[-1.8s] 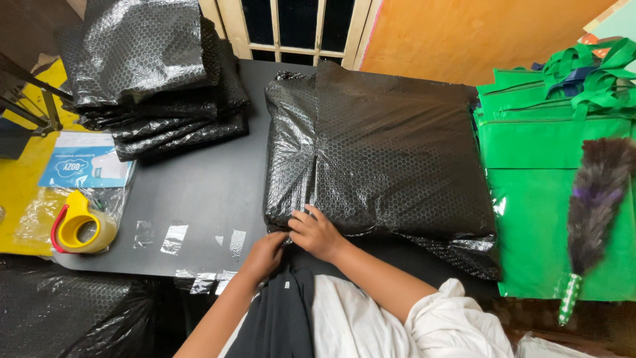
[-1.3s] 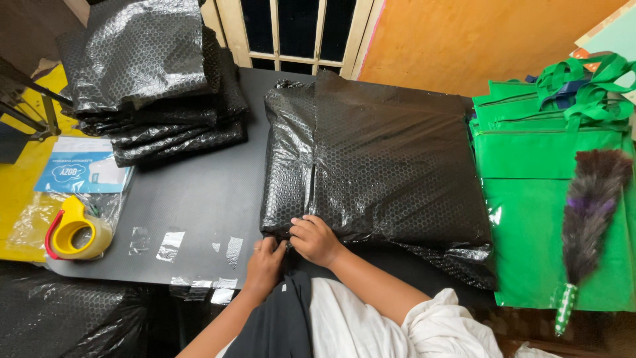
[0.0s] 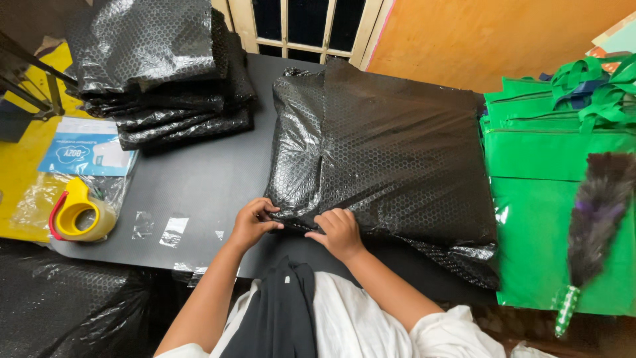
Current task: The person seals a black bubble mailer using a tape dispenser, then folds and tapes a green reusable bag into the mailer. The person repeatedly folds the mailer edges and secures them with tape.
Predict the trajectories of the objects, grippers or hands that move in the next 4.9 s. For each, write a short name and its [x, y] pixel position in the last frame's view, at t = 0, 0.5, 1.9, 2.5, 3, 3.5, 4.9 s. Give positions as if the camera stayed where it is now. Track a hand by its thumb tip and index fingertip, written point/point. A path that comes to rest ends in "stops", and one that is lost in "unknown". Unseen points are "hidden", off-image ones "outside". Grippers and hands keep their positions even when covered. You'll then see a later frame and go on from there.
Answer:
clear tape strip: [182, 271] [182, 271] [168, 284] [273, 232] [273, 226] [266, 225] [272, 216]
left hand: [283, 227]/[277, 210] [282, 226]/[276, 209] [163, 283]/[162, 283] [275, 237]/[267, 229] [275, 228]/[267, 224] [273, 228]/[266, 223] [274, 225]/[271, 210]
right hand: [307, 233]/[316, 220] [282, 227]/[290, 204] [285, 224]/[292, 207] [286, 224]/[292, 206] [285, 224]/[293, 206] [272, 228]/[281, 222] [277, 215]/[278, 210]

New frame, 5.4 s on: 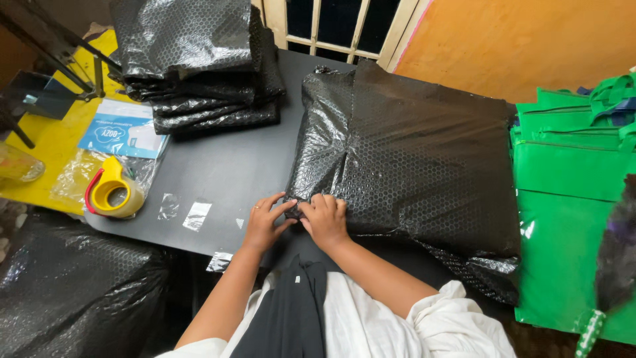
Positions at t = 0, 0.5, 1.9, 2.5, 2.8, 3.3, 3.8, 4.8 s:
black bubble mailer package: [407, 161] [404, 158] [385, 165] [397, 165] [399, 168] [410, 167] stops
left hand: [294, 220]/[294, 201] [236, 237]/[236, 229] [459, 295]/[467, 254] [458, 279]/[457, 278] [487, 275]/[489, 274] [516, 260]/[511, 251] [503, 254]/[510, 244] [205, 259]/[203, 266]
right hand: [305, 221]/[303, 208] [416, 216]/[419, 209] [487, 285]/[496, 267] [495, 269]/[501, 254] [468, 278]/[476, 254] [477, 255]/[484, 255] [488, 249]/[502, 243] [503, 253]/[510, 245]

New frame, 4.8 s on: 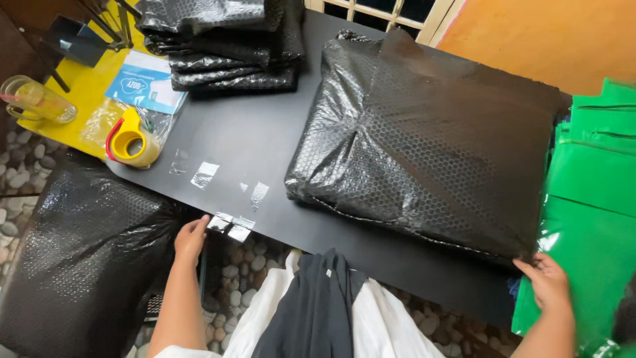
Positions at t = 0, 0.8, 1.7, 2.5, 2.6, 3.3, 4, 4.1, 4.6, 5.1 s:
black bubble mailer package: [427, 149] [424, 147] [428, 145] [432, 148] [433, 148] [439, 149] [429, 146] [425, 142] [427, 147] [399, 144]
clear tape strip: [219, 223] [270, 220] [507, 268] [505, 260] [507, 256] [514, 259] hidden hidden hidden hidden
left hand: [207, 217]/[206, 223] [259, 230]/[257, 225] [486, 280]/[493, 259] [488, 276]/[495, 255] [489, 277]/[495, 254] [490, 275]/[495, 256] [392, 254]/[392, 247] [378, 245]/[372, 234] [350, 194]/[328, 195] [336, 172]/[302, 166]
right hand: [515, 261]/[526, 254] [512, 263]/[527, 253] [513, 264]/[526, 259] [506, 265]/[533, 257] [510, 262]/[538, 256] [522, 262]/[527, 260] [500, 254]/[534, 260] [494, 254]/[534, 246] [536, 216]/[538, 207] [429, 247]/[430, 264]

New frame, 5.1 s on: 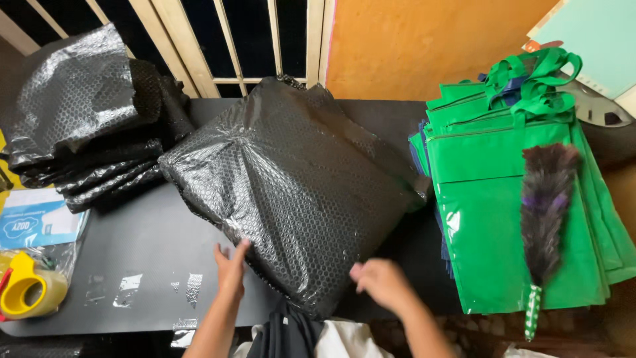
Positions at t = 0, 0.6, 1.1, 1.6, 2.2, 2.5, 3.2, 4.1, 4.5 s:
black bubble mailer package: [293, 194] [303, 200] [313, 198] [289, 201] [295, 207] [305, 205] [309, 200] [305, 202] [306, 205]
green reusable bag: hidden [391, 156] [402, 242] [378, 256] [367, 279] [323, 303] [327, 296] [322, 236] [334, 238]
left hand: [245, 240]/[217, 245] [286, 276]/[263, 258] [221, 215]/[195, 197] [293, 314]/[236, 302] [276, 316]/[231, 289] [225, 279]/[201, 260] [299, 280]/[300, 275] [265, 250]/[267, 241] [284, 280]/[282, 273]
right hand: [353, 274]/[360, 289] [400, 218]/[408, 214] [333, 301]/[346, 299] [375, 141]/[387, 128] [387, 156]/[401, 152] [403, 220]/[424, 202] [348, 316]/[342, 309] [323, 276]/[326, 270] [332, 197]/[351, 178]

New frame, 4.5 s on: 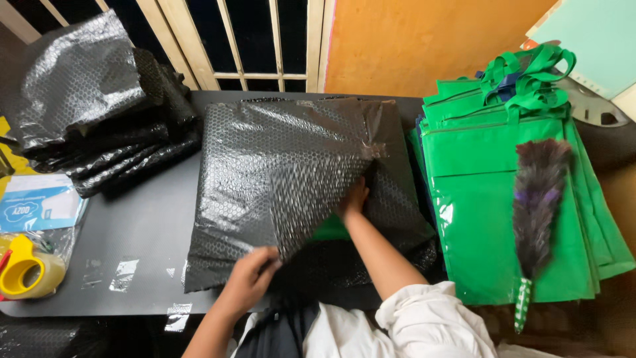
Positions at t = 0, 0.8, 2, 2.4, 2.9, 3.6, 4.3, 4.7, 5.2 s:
black bubble mailer package: [303, 194] [305, 191] [306, 191] [304, 191] [306, 190] [306, 182] [306, 181] stops
green reusable bag: [331, 230] [346, 227] hidden hidden hidden hidden hidden hidden hidden
left hand: [278, 264]/[277, 258] [316, 277]/[304, 245] [329, 260]/[325, 246] [332, 267]/[345, 244] [327, 265]/[329, 245] [299, 250]/[299, 244] [291, 255]/[295, 245] [305, 230]/[302, 229] [302, 227]/[301, 225]
right hand: [330, 189]/[349, 171] [363, 272]/[369, 238] [351, 259]/[350, 256] [347, 276]/[348, 255] [342, 246]/[335, 238] [330, 275]/[323, 273] [327, 229]/[326, 228] [327, 225]/[330, 219] [363, 244]/[361, 238]

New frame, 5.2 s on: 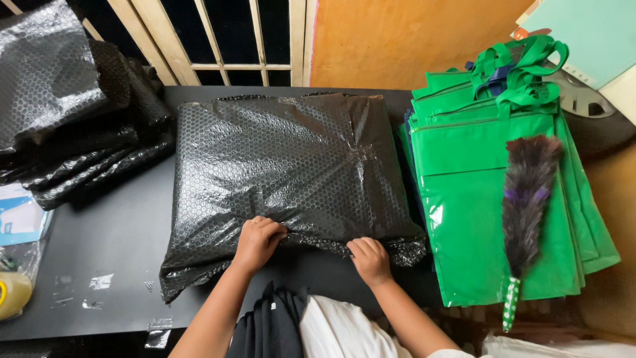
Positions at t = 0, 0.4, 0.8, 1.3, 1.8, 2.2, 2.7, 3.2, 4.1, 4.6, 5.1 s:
clear tape strip: [158, 333] [158, 333] [158, 333] [158, 333] [158, 333] [158, 333] [158, 333] [164, 329] [158, 341] [279, 266] [299, 238]
left hand: [285, 235]/[283, 233] [285, 234]/[283, 233] [286, 233]/[283, 233] [286, 231]/[284, 232] [294, 251]/[295, 246] [293, 264]/[292, 238] [282, 270]/[285, 248] [142, 332]/[128, 340] [154, 347]/[158, 347] [260, 281]/[266, 267] [289, 256]/[289, 241]
right hand: [349, 248]/[347, 243] [356, 239]/[360, 235] [354, 226]/[370, 228] [312, 261]/[309, 240] [316, 254]/[314, 230] [317, 255]/[314, 230] [302, 263]/[290, 238] [309, 262]/[292, 236] [309, 263]/[291, 236] [300, 273]/[295, 234] [301, 244]/[304, 237]

